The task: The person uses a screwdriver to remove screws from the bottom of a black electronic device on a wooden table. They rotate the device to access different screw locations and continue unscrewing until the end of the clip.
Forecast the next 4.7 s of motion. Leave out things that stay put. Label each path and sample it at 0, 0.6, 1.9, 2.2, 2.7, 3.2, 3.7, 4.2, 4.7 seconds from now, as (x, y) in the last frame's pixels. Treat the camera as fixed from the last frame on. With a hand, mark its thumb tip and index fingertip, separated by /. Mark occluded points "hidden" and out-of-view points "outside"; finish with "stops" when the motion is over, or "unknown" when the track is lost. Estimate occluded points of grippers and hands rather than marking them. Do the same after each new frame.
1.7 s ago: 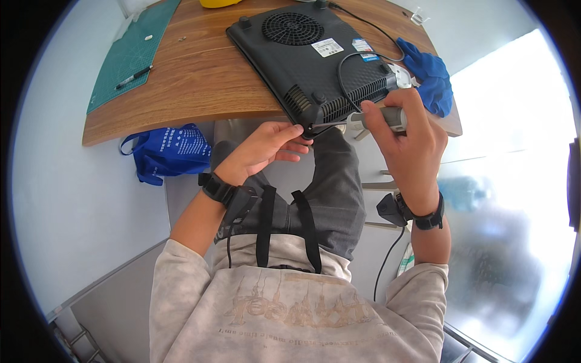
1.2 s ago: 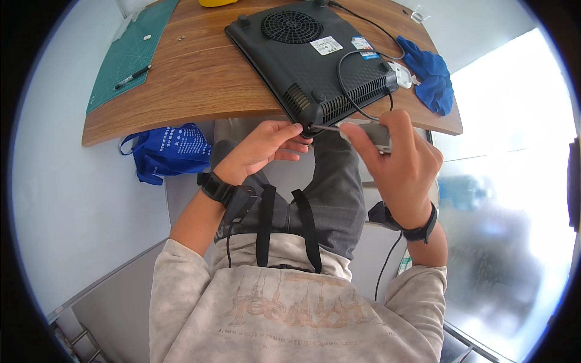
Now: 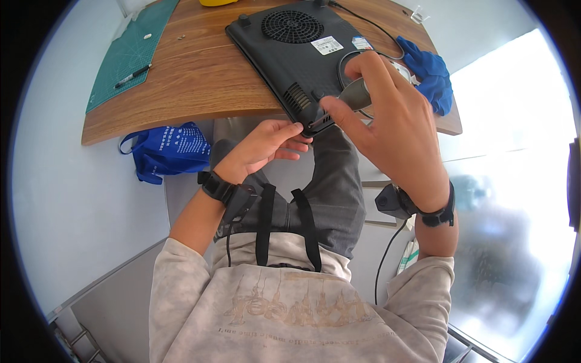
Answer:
gray and white screwdriver: (350, 100) (337, 114) (352, 115) (394, 132) (376, 155) (375, 153) (369, 157) (363, 169) (344, 176)
left hand: (300, 124)/(306, 133) (300, 124)/(307, 132) (299, 126)/(305, 135) (294, 118)/(290, 110) (318, 102)/(323, 86) (318, 94)/(326, 86) stops
right hand: (336, 105)/(354, 77) (329, 130)/(342, 101) (362, 125)/(363, 98) (399, 131)/(413, 114) (369, 158)/(401, 150) (361, 154)/(398, 146) (360, 157)/(394, 156) (363, 180)/(378, 171) (346, 185)/(352, 181)

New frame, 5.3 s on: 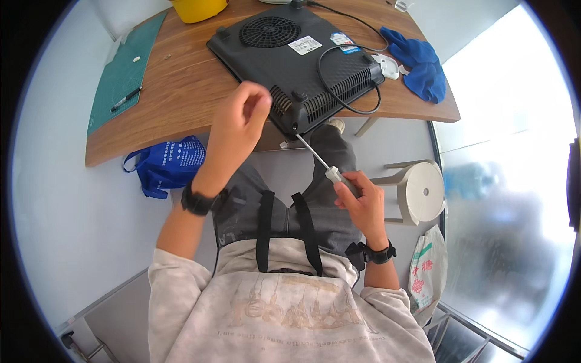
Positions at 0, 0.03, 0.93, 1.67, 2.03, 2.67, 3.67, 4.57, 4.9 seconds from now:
gray and white screwdriver: (335, 175) (334, 175) (357, 181) (354, 173) (353, 171) (355, 167) hidden (357, 164) (356, 158)
left hand: (276, 105)/(275, 98) (267, 110)/(268, 105) (279, 142)/(289, 129) (288, 133)/(285, 125) (291, 130)/(286, 126) stops
right hand: (336, 184)/(340, 179) (336, 184)/(340, 179) (358, 194)/(366, 187) (356, 185)/(366, 176) (357, 185)/(367, 174) (360, 182)/(369, 171) unknown

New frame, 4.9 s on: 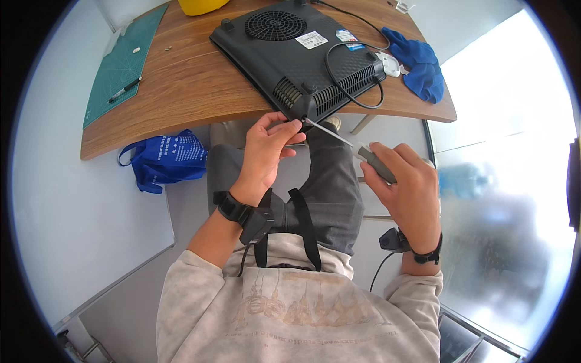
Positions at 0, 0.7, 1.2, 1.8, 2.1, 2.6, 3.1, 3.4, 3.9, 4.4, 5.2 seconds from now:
gray and white screwdriver: (360, 152) (357, 121) (359, 122) (363, 123) (363, 121) (363, 114) (357, 93) (360, 95) (349, 114) (387, 126) (359, 104)
right hand: (369, 169)/(376, 151) (339, 122)/(362, 102) (343, 119)/(367, 108) (347, 119)/(370, 109) (347, 115)/(373, 108) (345, 110)/(379, 103) (348, 103)/(373, 69) (351, 98)/(379, 69) (339, 120)/(343, 108) (384, 90)/(407, 90) (356, 81)/(391, 77)

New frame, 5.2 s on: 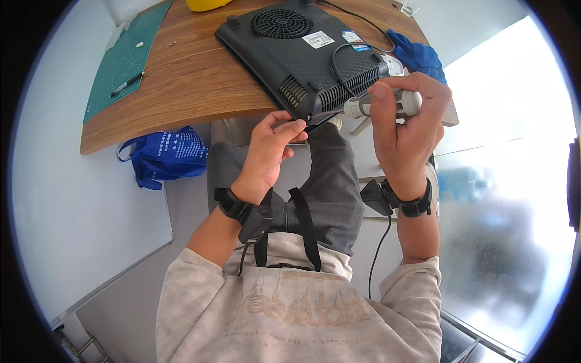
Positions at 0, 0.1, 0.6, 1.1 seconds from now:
gray and white screwdriver: (367, 106) (367, 107) (374, 104) (366, 86)
small silver screw: (309, 117) (308, 117) (310, 115) (299, 106)
right hand: (364, 82)/(399, 81) (366, 84)/(400, 80) (378, 78)/(412, 76) (370, 56)/(404, 55)

